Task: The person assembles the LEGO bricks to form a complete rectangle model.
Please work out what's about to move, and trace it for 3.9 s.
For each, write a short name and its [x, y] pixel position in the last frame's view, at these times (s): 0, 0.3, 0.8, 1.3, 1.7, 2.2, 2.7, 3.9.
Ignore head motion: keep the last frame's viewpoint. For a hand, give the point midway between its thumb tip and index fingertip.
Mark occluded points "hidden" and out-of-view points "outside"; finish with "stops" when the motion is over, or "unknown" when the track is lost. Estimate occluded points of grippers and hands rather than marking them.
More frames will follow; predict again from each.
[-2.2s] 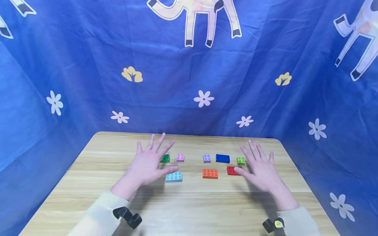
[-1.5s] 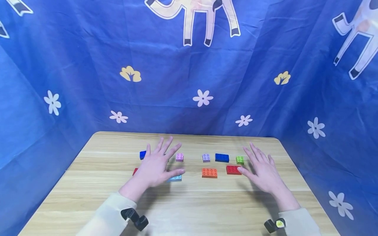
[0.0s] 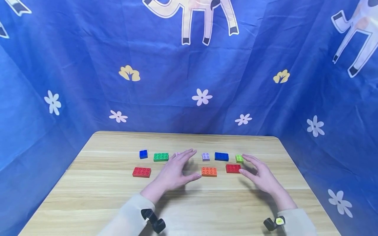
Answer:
left hand: [188, 163] [190, 163] [197, 165] [200, 167] [199, 169] stops
right hand: [232, 164] [232, 165] [230, 167] [230, 168] [230, 168] [228, 167] [228, 168] [225, 172]

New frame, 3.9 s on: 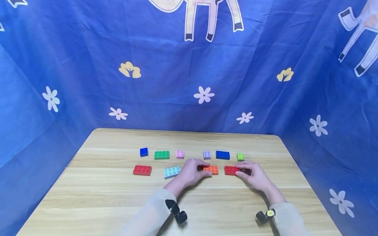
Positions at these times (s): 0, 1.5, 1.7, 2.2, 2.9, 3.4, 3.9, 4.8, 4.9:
right hand: [226, 171] [223, 171] [223, 171] [223, 171] [224, 166] [222, 161] [221, 155] [216, 152] [216, 153]

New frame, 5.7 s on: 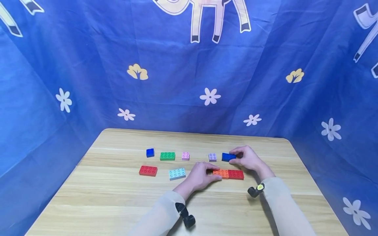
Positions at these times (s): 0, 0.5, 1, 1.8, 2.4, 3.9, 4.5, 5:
dark blue 2x4 brick: [229, 157] [230, 156] [231, 156] [230, 164] [229, 171] stops
right hand: [220, 158] [220, 156] [221, 157] [220, 166] [219, 172] stops

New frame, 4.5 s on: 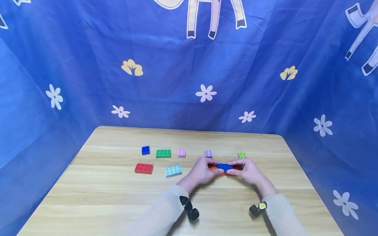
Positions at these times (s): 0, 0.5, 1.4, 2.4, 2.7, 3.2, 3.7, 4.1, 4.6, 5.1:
right hand: [217, 169] [217, 168] [219, 167] [230, 160] [232, 158] stops

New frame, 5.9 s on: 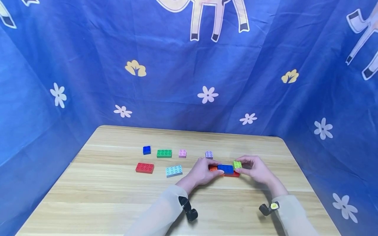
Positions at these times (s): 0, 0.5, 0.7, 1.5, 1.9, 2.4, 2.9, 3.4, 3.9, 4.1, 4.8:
left hand: [213, 169] [213, 169] [213, 169] [213, 169] [213, 169] [213, 169] [213, 169] [213, 168] [208, 159] [204, 154] [201, 155]

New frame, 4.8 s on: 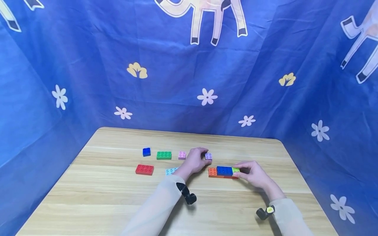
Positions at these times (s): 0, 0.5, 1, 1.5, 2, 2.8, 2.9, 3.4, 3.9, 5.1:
lavender 2x2 brick: [209, 157] [208, 156] [208, 157] [209, 158] [212, 165] [213, 169] stops
left hand: [200, 156] [201, 157] [201, 158] [201, 159] [205, 166] [207, 170] stops

